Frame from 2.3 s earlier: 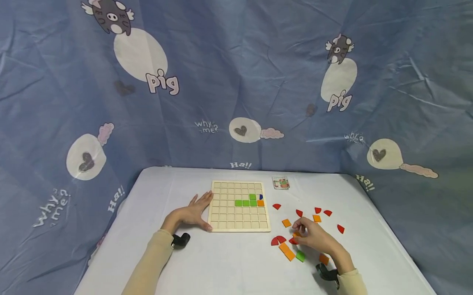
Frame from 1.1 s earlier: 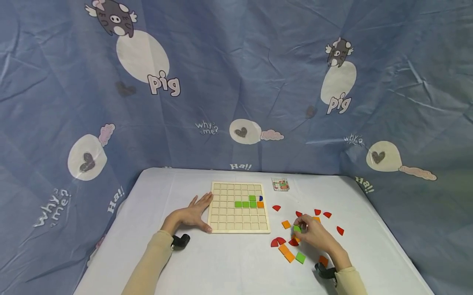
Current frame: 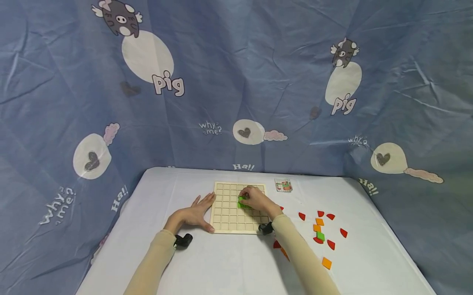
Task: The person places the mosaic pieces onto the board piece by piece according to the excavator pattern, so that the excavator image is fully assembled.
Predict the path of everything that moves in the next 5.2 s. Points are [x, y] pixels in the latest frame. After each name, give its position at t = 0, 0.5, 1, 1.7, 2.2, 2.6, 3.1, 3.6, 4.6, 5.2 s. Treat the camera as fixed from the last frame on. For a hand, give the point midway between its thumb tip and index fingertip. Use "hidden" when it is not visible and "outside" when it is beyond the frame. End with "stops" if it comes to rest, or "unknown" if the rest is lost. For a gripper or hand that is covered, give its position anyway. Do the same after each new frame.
orange square tile: [327, 263] [327, 263] [327, 263] [327, 263] [327, 263] [327, 263] [327, 262] [328, 260] [313, 249] [312, 250]
right hand: [235, 199] [233, 198] [234, 198] [234, 198] [248, 204] [281, 227] [311, 254] [320, 261] [306, 249] [302, 222]

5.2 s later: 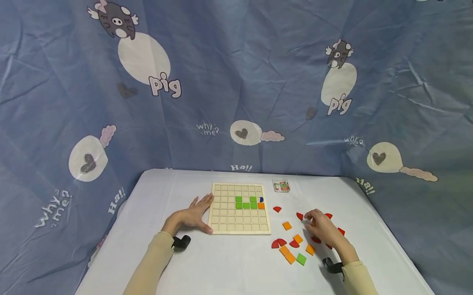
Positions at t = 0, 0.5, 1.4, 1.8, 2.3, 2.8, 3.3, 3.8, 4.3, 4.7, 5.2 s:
red quarter-circle tile: [299, 216] [300, 216] [297, 215] [296, 216] [292, 214] [262, 201] [247, 198] stops
right hand: [300, 222] [292, 218] [292, 217] [291, 217] [287, 214] [258, 201] [242, 199] [241, 199] [241, 199] [257, 197] [272, 209]

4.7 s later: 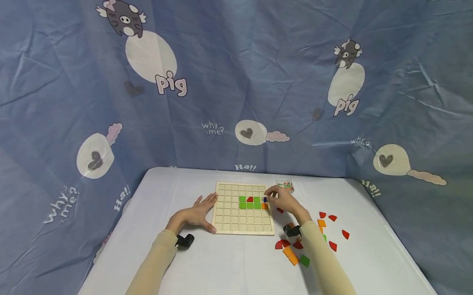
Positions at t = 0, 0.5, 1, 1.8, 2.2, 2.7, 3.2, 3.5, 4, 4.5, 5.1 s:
red quarter-circle tile: [280, 211] [281, 209] [282, 209] [260, 208] [244, 212] stops
right hand: [261, 197] [276, 210] [277, 211] [255, 209] [240, 211] [238, 213] [238, 213] [238, 213] [267, 219] [283, 227] [281, 224]

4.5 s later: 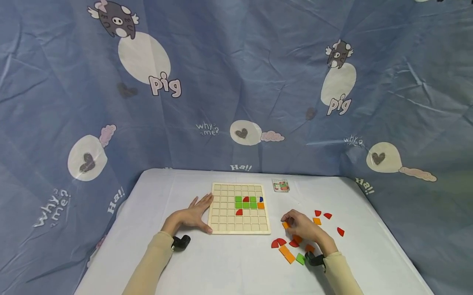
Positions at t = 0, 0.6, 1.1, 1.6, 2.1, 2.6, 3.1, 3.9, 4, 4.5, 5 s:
orange square tile: [286, 225] [283, 222] [255, 212] [247, 212] stops
orange square tile: [314, 227] [314, 227] [314, 227] [314, 227] [314, 227] [314, 227] [313, 227] [311, 225] [311, 225] [310, 226] [289, 218]
right hand: [279, 226] [276, 224] [251, 213] [242, 213] [241, 212] [248, 212] [290, 218] [307, 226] [305, 226] [304, 228] [282, 219]

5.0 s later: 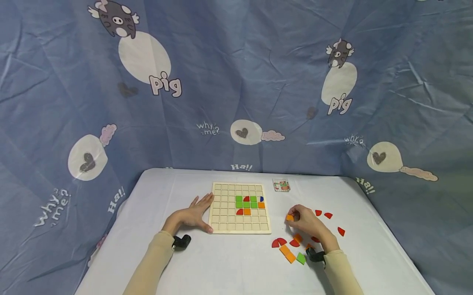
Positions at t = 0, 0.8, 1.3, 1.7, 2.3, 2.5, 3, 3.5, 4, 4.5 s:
orange square tile: [290, 218] [255, 211] stops
red quarter-circle tile: [319, 212] [319, 212] [319, 212] [319, 212] [318, 213] [317, 213] [318, 211] [310, 211] [274, 211] [262, 212]
right hand: [282, 219] [249, 212] [248, 212] [264, 208] [310, 211] [313, 214] [313, 214] [304, 212] [267, 213] [256, 212]

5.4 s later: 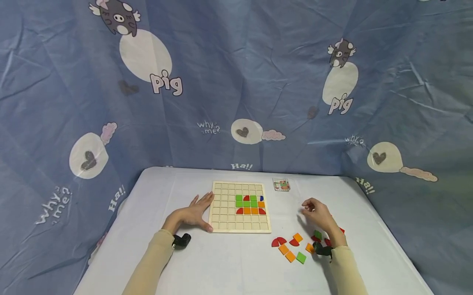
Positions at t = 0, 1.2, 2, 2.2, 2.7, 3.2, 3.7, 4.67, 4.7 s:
red quarter-circle tile: hidden hidden [323, 216] [321, 215] [302, 211] [265, 216] stops
right hand: [296, 208] [321, 215] [316, 218] [315, 217] [294, 213] [260, 218] stops

